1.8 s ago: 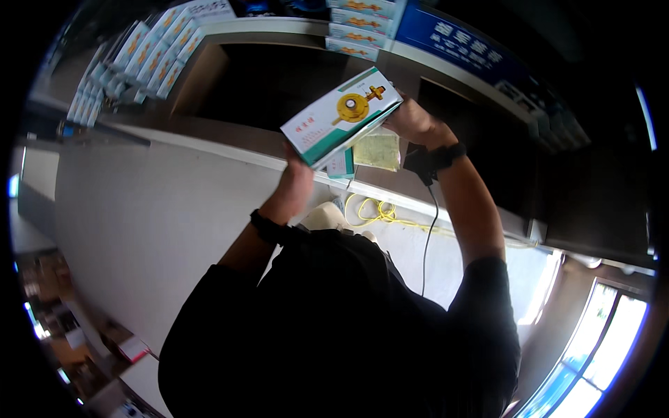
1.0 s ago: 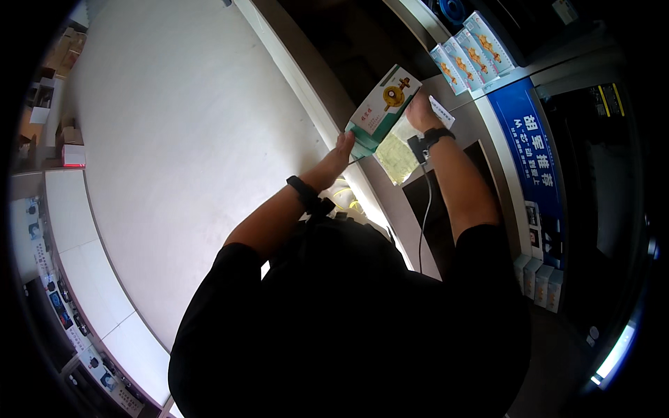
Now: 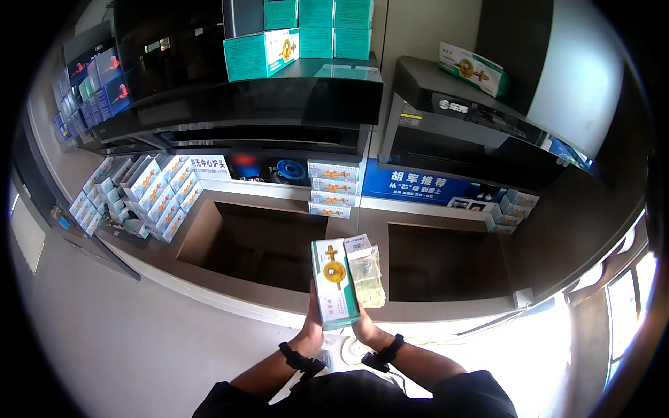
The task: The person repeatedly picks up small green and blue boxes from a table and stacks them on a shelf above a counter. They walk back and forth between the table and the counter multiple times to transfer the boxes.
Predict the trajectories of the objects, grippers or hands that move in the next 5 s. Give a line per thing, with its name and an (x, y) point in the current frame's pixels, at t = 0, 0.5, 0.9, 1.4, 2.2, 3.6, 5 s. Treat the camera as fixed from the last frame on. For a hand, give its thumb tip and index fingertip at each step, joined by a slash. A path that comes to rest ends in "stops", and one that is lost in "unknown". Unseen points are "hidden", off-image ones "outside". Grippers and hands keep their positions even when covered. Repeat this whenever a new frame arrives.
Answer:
green and white regulator box: (334, 280) (435, 227) outside outside outside outside outside
green and white regulator box: (376, 358) outside (371, 72) (312, 2) outside outside outside
green and white regulator box: hidden hidden (368, 117) (304, 55) (299, 59) (299, 59) outside
left hand: (316, 288)/(332, 283) (361, 277)/(387, 211) unknown
right hand: (355, 298)/(336, 291) (472, 278)/(387, 248) unknown

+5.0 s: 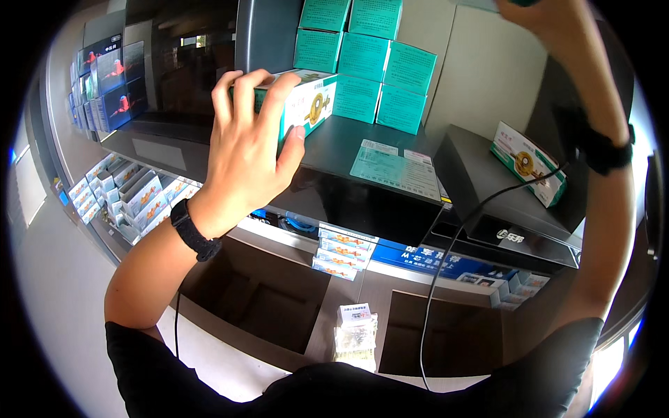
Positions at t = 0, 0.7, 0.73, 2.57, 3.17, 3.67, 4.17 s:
green and white regulator box: (520, 3) (430, 28) (431, 33) hidden hidden hidden hidden
green and white regulator box: (300, 102) (278, 103) (278, 103) hidden hidden hidden hidden
left hand: (293, 127)/(295, 76) (307, 126)/(311, 75) (305, 126)/(309, 74) (83, 368)/(84, 368) (76, 352)/(79, 356) (47, 291)/(48, 292) (46, 244)/(47, 245)
right hand: (483, 8)/outside (426, 12)/outside (423, 4)/outside (170, 353)/(172, 356) (79, 272)/(81, 273) (90, 258)/(92, 260) (68, 222)/(70, 224)

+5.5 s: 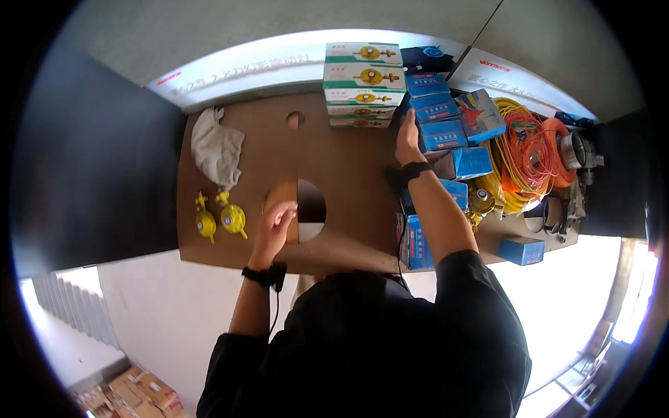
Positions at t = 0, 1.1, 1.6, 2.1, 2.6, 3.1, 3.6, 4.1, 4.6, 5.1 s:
pair of green and white regulator boxes: (364, 68) (365, 72) (354, 88) (326, 151) (356, 225) (354, 237) (381, 266) (526, 388) (575, 339) (580, 342)
green and white regulator box: (361, 110) (365, 109) (357, 155) (348, 205) (339, 255) (339, 258) (339, 258) (339, 258) hidden hidden
green and white regulator box: (360, 122) hidden hidden hidden (337, 256) (337, 264) (338, 273) (338, 273) hidden hidden
left hand: (290, 211)/(293, 204) (323, 67)/(343, 78) (313, 94)/(334, 99) (283, 147)/(306, 143) (323, 189)/(351, 199) (315, 207)/(330, 196) (306, 208)/(340, 202) (505, 357)/(524, 319) (573, 317)/(571, 310) (586, 332)/(586, 324)
right hand: (409, 109)/(401, 113) (402, 78)/(387, 78) (387, 92)/(376, 83) (387, 135)/(361, 126) (366, 246)/(386, 224) (408, 258)/(411, 233) (435, 285)/(440, 243) (531, 380)/(552, 343) (571, 355)/(575, 338) (564, 373)/(568, 362)

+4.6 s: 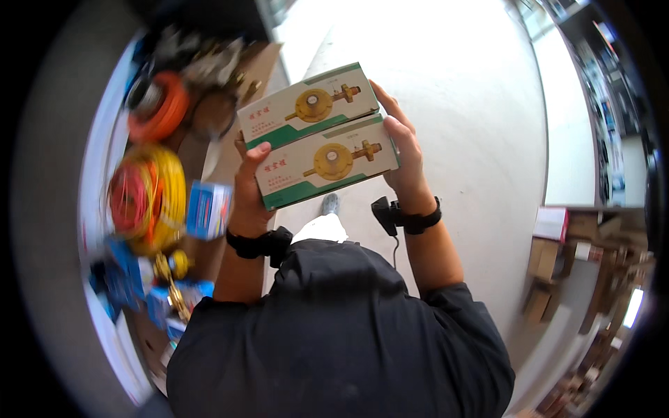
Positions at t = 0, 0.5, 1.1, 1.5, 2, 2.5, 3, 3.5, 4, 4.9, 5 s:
pair of green and white regulator boxes: (317, 136) (448, 31) outside outside outside hidden hidden hidden hidden hidden hidden
left hand: (264, 147)/(279, 128) (429, 15)/(420, 13) outside outside outside unknown
right hand: (393, 115)/(368, 88) (505, 59)/(487, 48) outside outside outside unknown

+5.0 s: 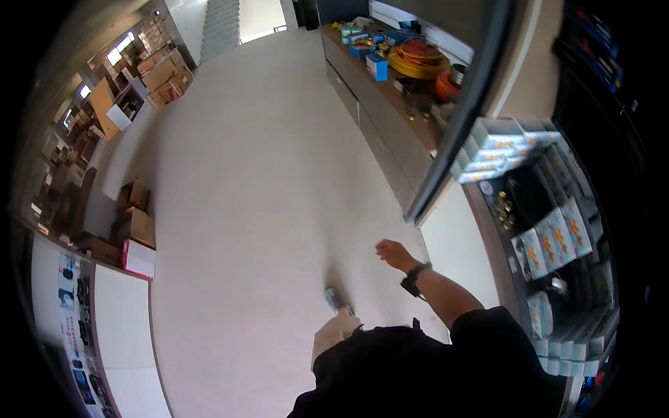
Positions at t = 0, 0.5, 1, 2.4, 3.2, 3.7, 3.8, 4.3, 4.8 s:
green and white regulator box: hidden (355, 32) (355, 32) (351, 36) (327, 42) (327, 81) (325, 93) (274, 170) (402, 402)
green and white regulator box: hidden (352, 41) (352, 41) hidden (346, 51) (351, 88) (348, 101) (299, 209) (456, 376)
left hand: (317, 389)/(312, 391) (267, 175)/(269, 175) (248, 188)/(248, 192) (358, 34)/(358, 41) (340, 39)/(349, 43) (350, 68)/(355, 80) (348, 79)/(351, 93) (320, 174)/(328, 191) (446, 337)/(446, 360)
right hand: (383, 257)/(383, 258) (410, 275)/(410, 275) (348, 104)/(350, 106) (349, 40)/(350, 46) (321, 48)/(327, 53) (321, 85)/(323, 98) (319, 98)/(320, 113) (285, 149)/(260, 191) (385, 335)/outside

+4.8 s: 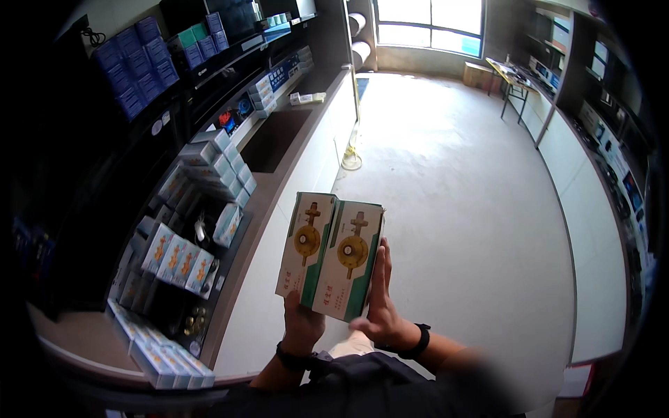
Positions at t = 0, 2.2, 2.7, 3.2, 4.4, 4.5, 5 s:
green and white regulator box: (350, 260) (290, 8) hidden hidden hidden hidden hidden
green and white regulator box: (307, 249) (286, 10) hidden hidden hidden hidden hidden
left hand: (298, 290)/(309, 267) (294, 71)/(287, 67) (418, 174)/(418, 179) (414, 235)/(412, 241) outside outside outside
right hand: (341, 323)/(385, 246) (290, 25)/(288, 17) (355, 62)/(355, 59) (379, 92)/(378, 88) outside outside unknown

